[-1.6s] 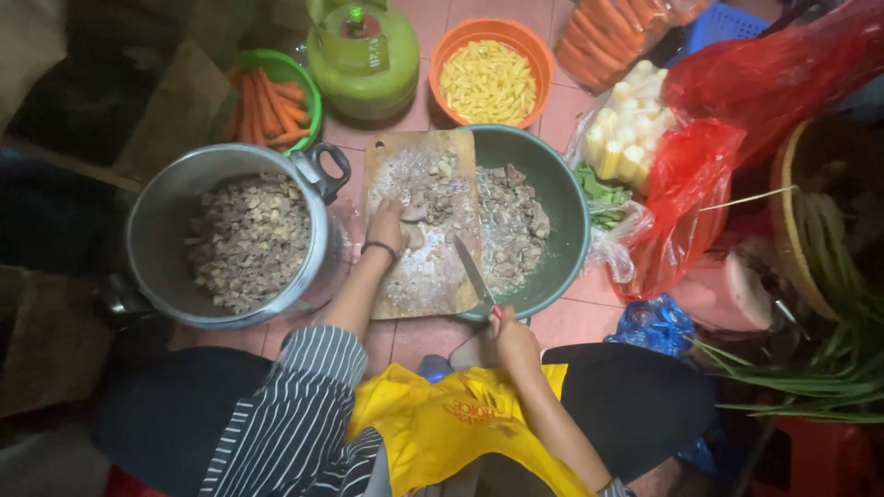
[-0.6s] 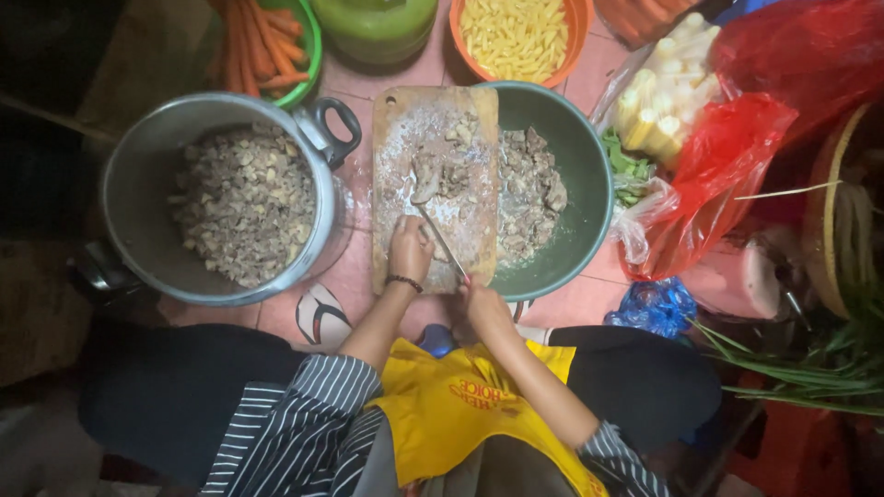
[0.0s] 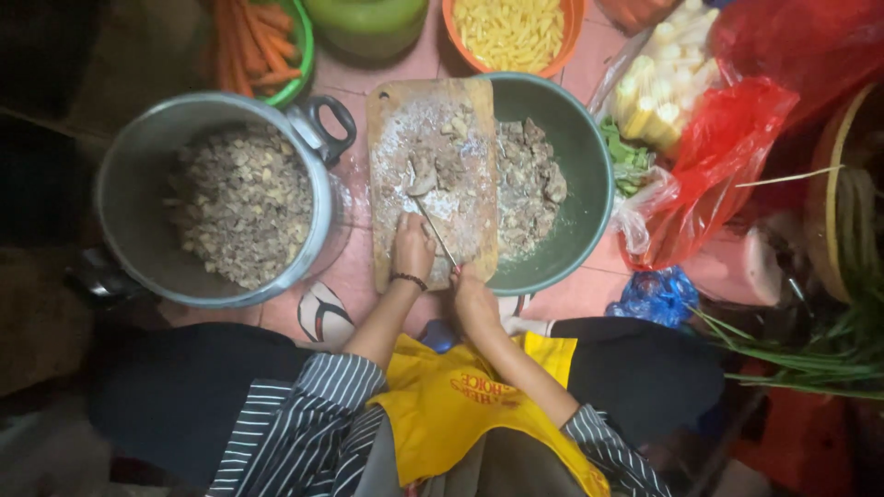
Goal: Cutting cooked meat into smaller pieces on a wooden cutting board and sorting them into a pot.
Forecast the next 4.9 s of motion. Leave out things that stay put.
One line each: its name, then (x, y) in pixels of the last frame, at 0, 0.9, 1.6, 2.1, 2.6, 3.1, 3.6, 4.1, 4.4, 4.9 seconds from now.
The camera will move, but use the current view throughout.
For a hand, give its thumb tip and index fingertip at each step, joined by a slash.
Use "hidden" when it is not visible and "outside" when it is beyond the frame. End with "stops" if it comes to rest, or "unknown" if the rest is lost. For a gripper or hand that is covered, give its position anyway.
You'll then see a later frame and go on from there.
red-handled kitchen knife: (442, 246) (493, 259) (482, 264) (463, 236) (455, 237) (473, 268) (469, 272) (456, 247) (469, 270) (464, 268)
cooked meat chunk: (430, 240) (450, 231) (441, 235) (442, 236) (442, 238) (441, 237) (436, 243) stops
left hand: (427, 238)/(423, 220) (453, 231)/(429, 212) (448, 230)/(448, 220) (444, 236)/(446, 222) (445, 236)/(443, 226) (442, 240)/(442, 222) (433, 249)/(435, 229) stops
right hand: (458, 278)/(465, 278) (503, 316)/(510, 308) (504, 314)/(507, 310) (486, 285)/(490, 278) (474, 282)/(480, 277) (498, 314)/(502, 309) (495, 313)/(501, 310) (477, 287)/(484, 280) (489, 310)/(496, 305) (490, 312)/(498, 308)

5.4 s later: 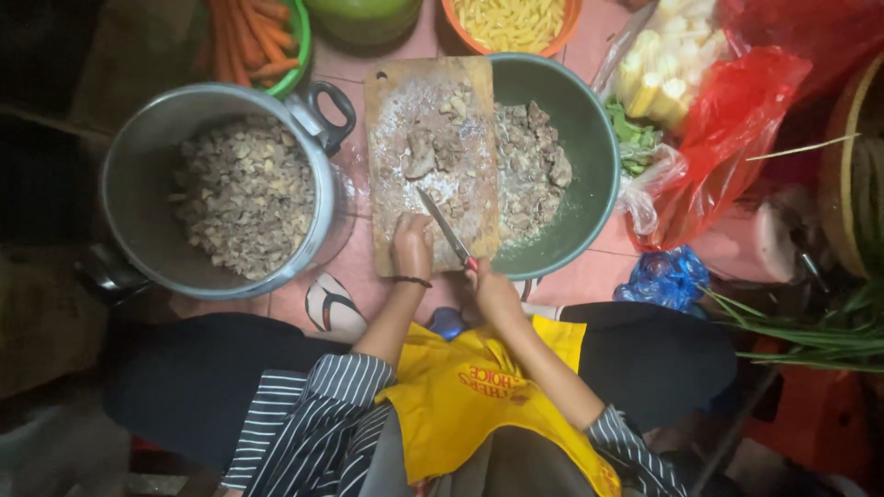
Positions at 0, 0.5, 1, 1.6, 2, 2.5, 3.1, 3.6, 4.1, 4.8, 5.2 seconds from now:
red-handled kitchen knife: (450, 236) (446, 236) (439, 225) (469, 262) (458, 236) (539, 216) (533, 209) (513, 222) (510, 231) stops
cooked meat chunk: (430, 232) (430, 229) (433, 231) (452, 241) (448, 234) (472, 196) (456, 158) hidden hidden hidden hidden
handful of diced meat: hidden hidden hidden hidden hidden hidden hidden (459, 186) (469, 188) (472, 200) (460, 189)
left hand: (428, 232)/(432, 218) (424, 228)/(427, 215) (425, 228)/(429, 217) (449, 245)/(446, 242) (442, 237)/(442, 230) (488, 208)/(485, 192) (467, 156)/(463, 157) (292, 144)/(265, 140) (483, 217)/(481, 192) (472, 217)/(477, 206) (462, 206)/(466, 196)
right hand: (472, 273)/(481, 268) (464, 276)/(471, 272) (460, 261)/(470, 259) (491, 302)/(497, 295) (479, 268)/(485, 263) (543, 259)/(549, 259) (542, 254)/(550, 253) (524, 260)/(533, 259) (518, 272)/(528, 273) stops

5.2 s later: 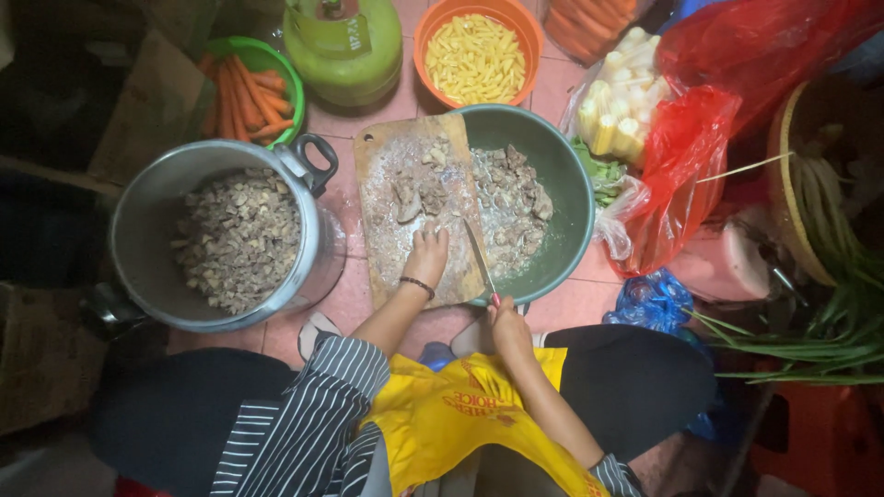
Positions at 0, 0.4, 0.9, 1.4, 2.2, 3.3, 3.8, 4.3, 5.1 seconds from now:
red-handled kitchen knife: (482, 266) (482, 262) (541, 238) (604, 188) (544, 204) (425, 261) (402, 239) (401, 231) (435, 262)
dark green plastic basin: (499, 204) (499, 204) (499, 204) (499, 204) (473, 212) (464, 202) stops
cooked meat slab: (407, 202) (407, 202) (407, 202) (407, 202) (408, 204) (382, 234) (375, 235) (378, 235) (389, 251)
handful of diced meat: (434, 229) (378, 222) (285, 209) hidden hidden hidden hidden hidden hidden
left hand: (436, 245)/(439, 235) (385, 219)/(391, 218) (319, 207)/(307, 196) (390, 237)/(369, 221) (411, 202)/(415, 186) (393, 240)/(386, 218) (393, 237)/(383, 221) (394, 237)/(387, 225) (403, 249)/(400, 238)
right hand: (491, 306)/(504, 307) (494, 305)/(505, 307) (542, 271)/(547, 279) (588, 216)/(593, 224) (538, 234)/(546, 237) (457, 303)/(458, 293) (427, 277)/(427, 273) (420, 265)/(428, 265) (456, 302)/(468, 299)

